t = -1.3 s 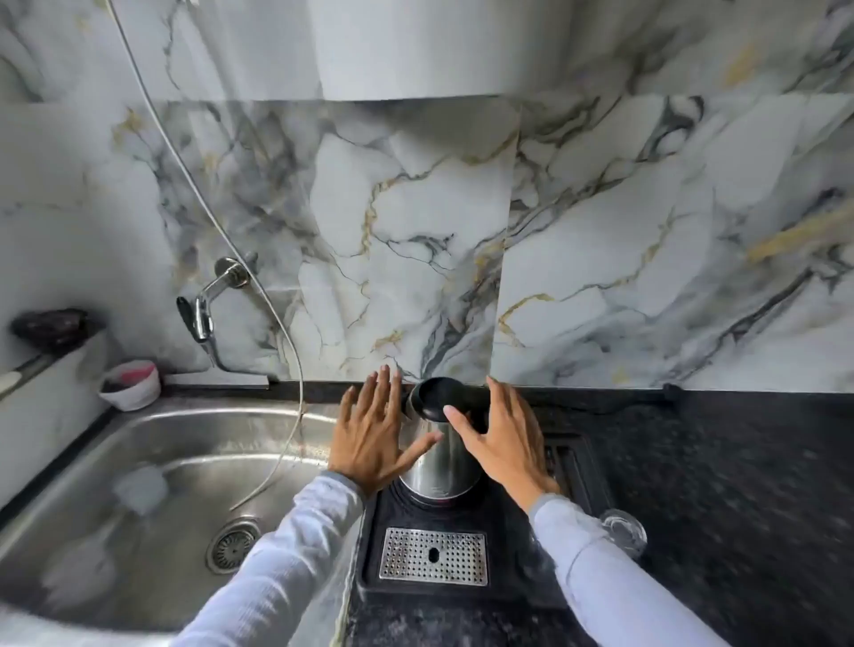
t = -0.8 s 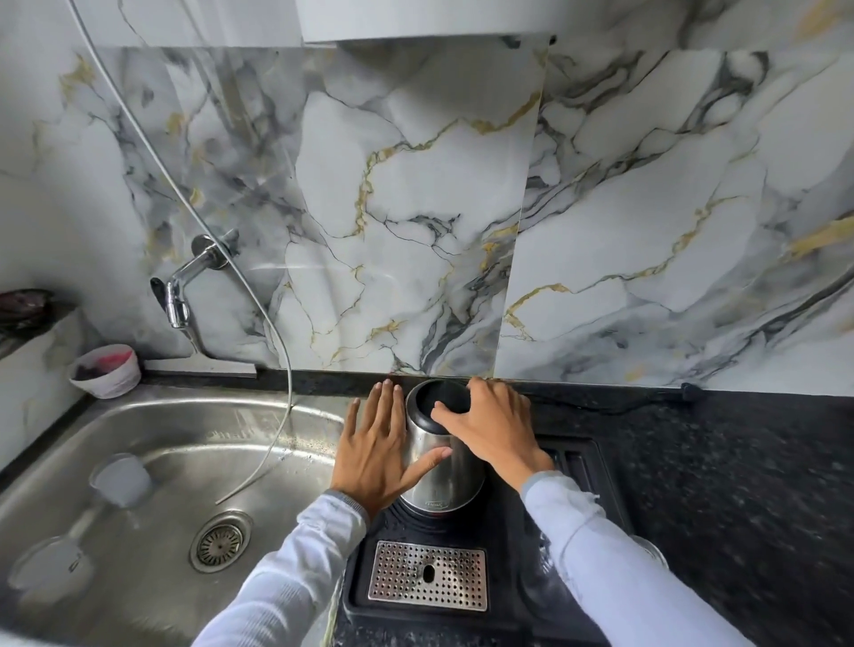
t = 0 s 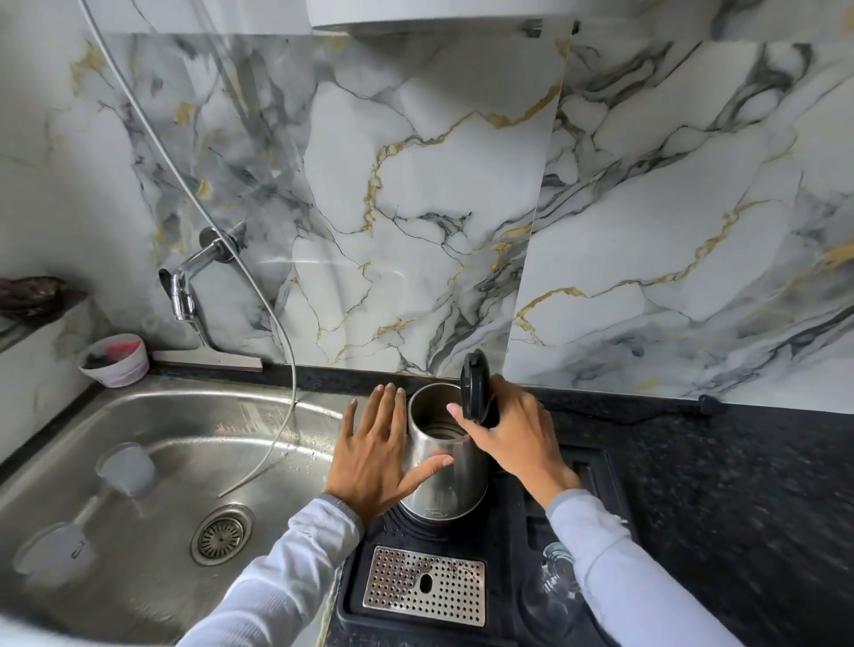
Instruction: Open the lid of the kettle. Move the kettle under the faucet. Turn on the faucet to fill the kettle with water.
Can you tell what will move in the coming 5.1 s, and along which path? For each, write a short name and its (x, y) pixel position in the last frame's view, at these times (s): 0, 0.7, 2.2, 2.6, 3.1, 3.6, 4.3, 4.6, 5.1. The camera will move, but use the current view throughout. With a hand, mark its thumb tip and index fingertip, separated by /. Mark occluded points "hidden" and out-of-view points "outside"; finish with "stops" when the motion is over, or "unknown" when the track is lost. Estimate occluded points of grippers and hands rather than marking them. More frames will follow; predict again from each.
stainless steel kettle with black hinged lid: (443, 462) (338, 396) (172, 376) stops
left hand: (446, 456)/(393, 399) (335, 385)/(287, 328) (188, 306)/(184, 327) (173, 344)/(174, 308) (171, 375)/(164, 332) (165, 376)/(161, 326) (157, 365)/(160, 318) (170, 303)/(190, 298) (182, 299)/(171, 303)
right hand: (449, 407)/(483, 403) (359, 333)/(392, 340) (191, 336)/(230, 342) (197, 334)/(236, 339) (200, 337)/(237, 342) (192, 335)/(230, 342) (193, 335)/(232, 343) stops

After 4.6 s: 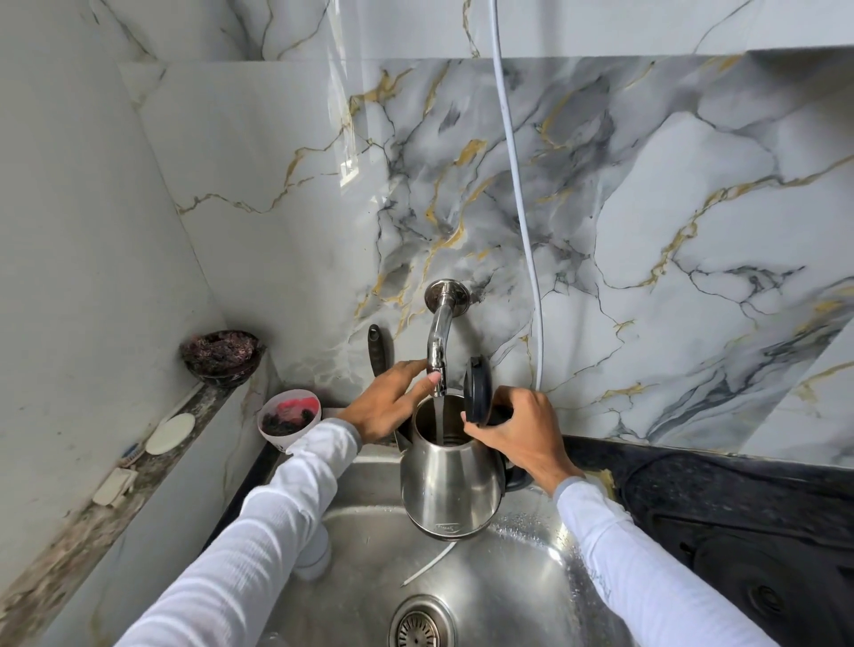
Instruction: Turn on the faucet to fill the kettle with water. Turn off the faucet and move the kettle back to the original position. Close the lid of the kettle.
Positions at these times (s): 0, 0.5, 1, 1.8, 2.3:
stainless steel kettle with black hinged lid: (451, 472) (450, 472) (528, 498) outside outside
left hand: (437, 379)/(436, 367) (450, 374)/(420, 374) (517, 502)/(471, 409) outside/(767, 501) outside/(777, 492)
right hand: (463, 418)/(491, 422) (462, 418)/(493, 423) (539, 441)/(580, 447) outside outside

